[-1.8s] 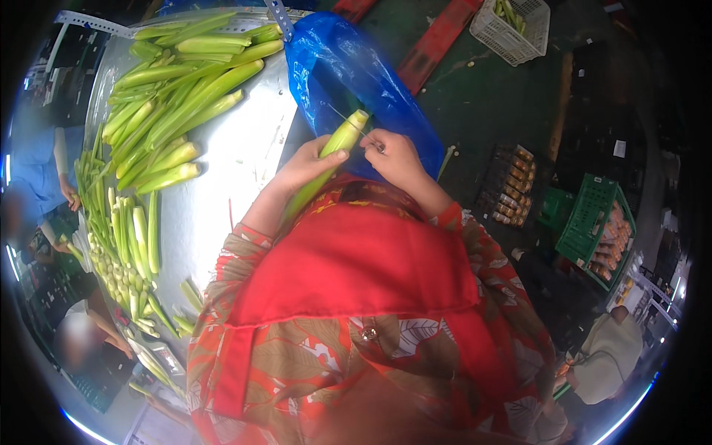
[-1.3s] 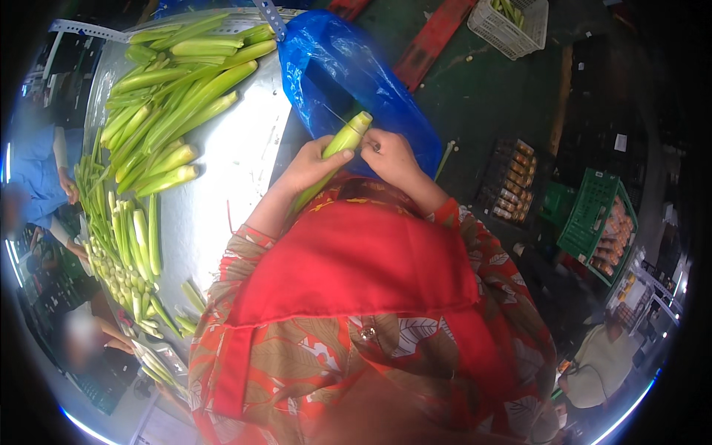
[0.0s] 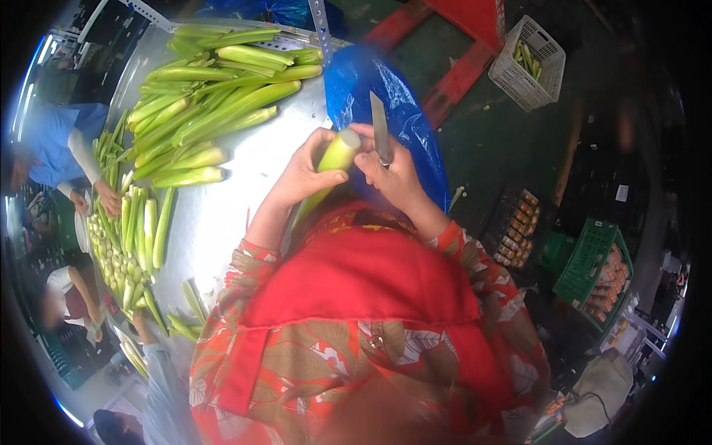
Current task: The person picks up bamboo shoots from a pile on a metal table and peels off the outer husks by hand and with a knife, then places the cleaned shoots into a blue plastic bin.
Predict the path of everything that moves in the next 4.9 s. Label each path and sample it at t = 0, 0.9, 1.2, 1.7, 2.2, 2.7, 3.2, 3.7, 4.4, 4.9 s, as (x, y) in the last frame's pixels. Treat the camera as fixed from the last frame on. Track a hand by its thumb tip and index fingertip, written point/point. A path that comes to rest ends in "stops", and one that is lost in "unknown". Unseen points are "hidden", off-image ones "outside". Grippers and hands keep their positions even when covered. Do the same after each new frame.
knife: (380, 131) (331, 162) (338, 150) (351, 148) (506, 176) (548, 139) (409, 135) (411, 130) (400, 126) (406, 135)
green bamboo shoot: (332, 169) (300, 147) (301, 147) (318, 141) (478, 171) (550, 116) hidden hidden hidden hidden
green bamboo shoot: (239, 108) (239, 108) (239, 108) (239, 108) (239, 108) (239, 108) (239, 108) (241, 112) (260, 104) (366, 164)
left hand: (347, 176)/(341, 141) (270, 104)/(289, 94) (258, 101)/(284, 84) (320, 130)/(311, 112) (382, 174)/(380, 161) (371, 176)/(364, 171) (362, 198)/(356, 194) (267, 97)/(261, 93) (262, 109)/(260, 93) (381, 182)/(366, 153)
right hand: (357, 157)/(356, 137) (333, 176)/(332, 148) (336, 168)/(329, 146) (342, 161)/(340, 137) (476, 187)/(481, 177) (563, 116)/(553, 118) (412, 145)/(413, 128) (414, 145)/(412, 135) (395, 145)/(389, 134) (389, 153)/(384, 138)

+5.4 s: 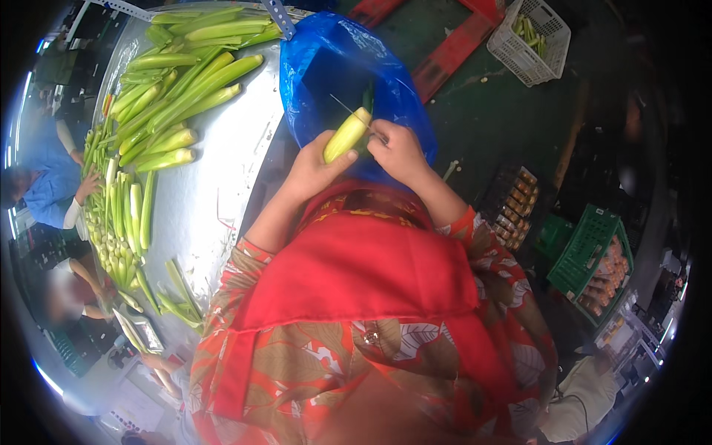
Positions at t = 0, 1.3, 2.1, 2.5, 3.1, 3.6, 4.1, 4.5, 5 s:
knife: (358, 118) (368, 104) (328, 113) (391, 96) (380, 114) (385, 119) (387, 124) (359, 104) (356, 101)
green bamboo shoot: (344, 139) (303, 148) (290, 115) (273, 125) (156, 219) (160, 209) stops
green bamboo shoot: (208, 88) (208, 88) (208, 88) (208, 88) (208, 88) (208, 88) (210, 90) (267, 138) (318, 149)
bamboo shoot husk: hidden hidden (321, 129) (377, 109) hidden hidden hidden hidden hidden
left hand: (357, 154)/(345, 145) (290, 122)/(317, 110) (243, 77)/(288, 61) (249, 97)/(260, 91) (145, 229)/(149, 225) (163, 136)/(163, 135) (233, 79)/(229, 66) (252, 93)/(281, 92) (339, 134)/(345, 128)
right hand: (374, 139)/(370, 135) (346, 132)/(344, 130) (325, 123)/(320, 107) (392, 124)/(387, 110) (378, 133)/(383, 126) (379, 139)/(384, 133) (382, 142)/(385, 134) (355, 119)/(350, 109) (367, 120)/(365, 115)

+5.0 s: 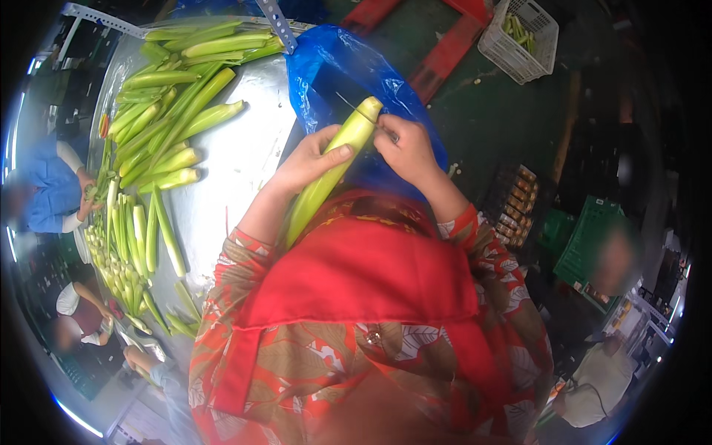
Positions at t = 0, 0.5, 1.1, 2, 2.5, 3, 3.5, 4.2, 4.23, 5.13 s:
knife: (365, 115) (369, 136) (343, 130) (341, 123) (352, 118) (395, 138) (390, 129) (395, 124) (398, 125) (359, 116)
green bamboo shoot: (332, 165) (342, 172) (305, 120) (313, 118) (310, 124) (227, 183) (161, 229) (147, 232) stops
green bamboo shoot: (169, 180) (169, 180) (169, 180) (169, 180) (169, 180) (169, 180) (169, 180) (169, 180) (169, 180) (264, 134)
bamboo shoot husk: hidden hidden hidden hidden (346, 127) (400, 164) (400, 158) (410, 162) (412, 164) hidden
left hand: (352, 149)/(355, 142) (358, 164)/(357, 164) (286, 83)/(320, 82) (318, 105)/(304, 84) (305, 105)/(305, 88) (196, 175)/(211, 165) (153, 245)/(158, 244) (157, 205)/(157, 207) (167, 199)/(158, 197) (282, 148)/(269, 121)
right hand: (377, 133)/(374, 128) (377, 150)/(375, 147) (331, 153)/(335, 126) (330, 142)/(331, 110) (351, 126)/(345, 103) (399, 158)/(398, 154) (392, 150)/(394, 144) (390, 143)/(397, 134) (392, 144)/(399, 134) (368, 139)/(361, 130)

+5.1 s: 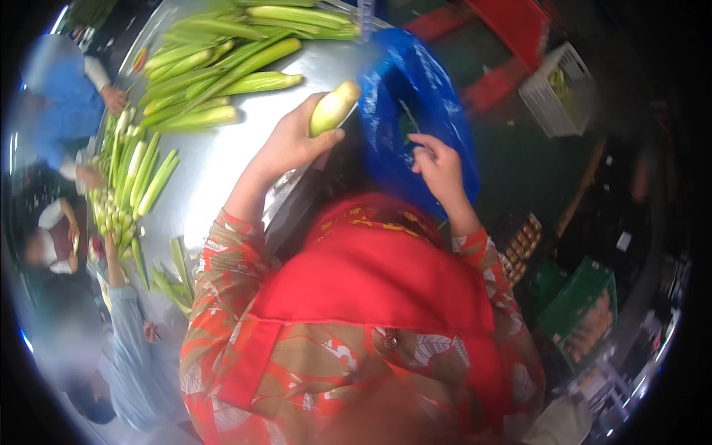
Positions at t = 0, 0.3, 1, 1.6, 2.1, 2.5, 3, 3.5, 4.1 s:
knife: (414, 126) (404, 128) (409, 135) (420, 155) (381, 135) (386, 109) (403, 102) (451, 144) (430, 122)
green bamboo shoot: (329, 113) (386, 134) (399, 148) (376, 147) (362, 123) (364, 114) (366, 116) (278, 132) (258, 151)
bamboo shoot husk: hidden hidden hidden hidden hidden hidden (401, 152) (446, 175) hidden
left hand: (340, 133)/(332, 103) (391, 155)/(385, 134) (400, 167)/(395, 143) (391, 146)/(397, 120) (365, 79)/(376, 67) (347, 49)/(379, 58) (382, 100)/(369, 61) (249, 78)/(287, 83) (240, 111)/(257, 93)
right hand: (417, 150)/(412, 140) (417, 152)/(409, 141) (418, 154)/(414, 150) (422, 170)/(421, 174) (368, 145)/(371, 121) (378, 115)/(376, 95) (400, 106)/(396, 94) (447, 160)/(446, 165) (424, 140)/(424, 139)

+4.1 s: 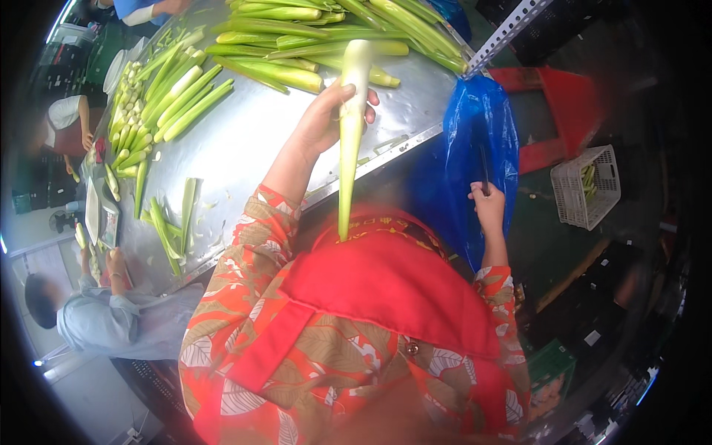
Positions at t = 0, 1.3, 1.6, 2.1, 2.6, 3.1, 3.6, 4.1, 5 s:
knife: (485, 172) (433, 179) (438, 181) (534, 248) (585, 257) (538, 196) (516, 191) (478, 176) (478, 177)
green bamboo shoot: (352, 133) (415, 125) (420, 125) (520, 247) (588, 236) hidden hidden hidden hidden
green bamboo shoot: (280, 75) (280, 75) (280, 75) (280, 75) (280, 75) (280, 75) (277, 75) (360, 70) (473, 185)
left hand: (350, 87)/(369, 78) (415, 114)/(416, 85) (423, 125)/(420, 87) (427, 153)/(428, 159) (443, 199)/(445, 188) (449, 139)/(445, 137) (284, 89)/(292, 73) (355, 84)/(356, 55) (458, 200)/(456, 179)
right hand: (474, 186)/(473, 185) (421, 182)/(427, 153) (426, 181)/(431, 154) (520, 248)/(513, 248) (601, 247)/(592, 243) (524, 199)/(516, 193) (502, 193)/(497, 190) (470, 192)/(464, 186) (479, 200)/(476, 193)

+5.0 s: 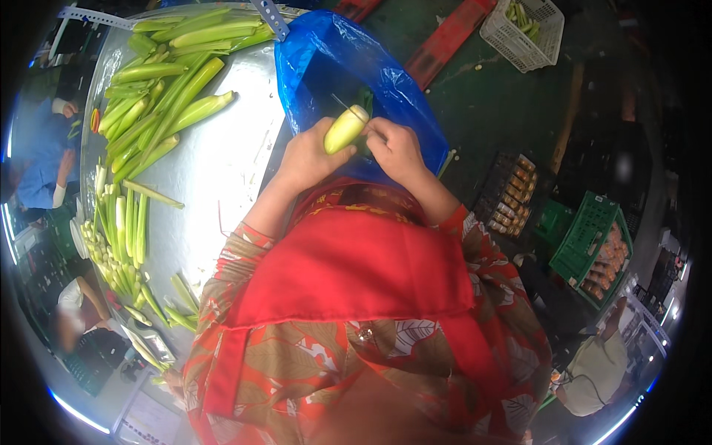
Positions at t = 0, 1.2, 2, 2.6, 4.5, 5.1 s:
knife: (354, 113) (313, 132) (322, 102) (389, 101) (366, 106) (350, 122)
green bamboo shoot: (344, 131) (281, 128) (275, 108) (211, 209) hidden hidden
green bamboo shoot: hidden hidden hidden hidden (246, 122) (320, 98)
left hand: (351, 150)/(337, 131) (262, 75)/(302, 76) (286, 84)/(271, 67) (182, 180)/(191, 168) (258, 137)/(248, 117) (291, 45)/(316, 46)
right hand: (371, 135)/(365, 129) (302, 157)/(308, 116) (312, 110)/(310, 78) (384, 119)/(390, 114) (364, 124)/(359, 121) (332, 137)/(340, 91)

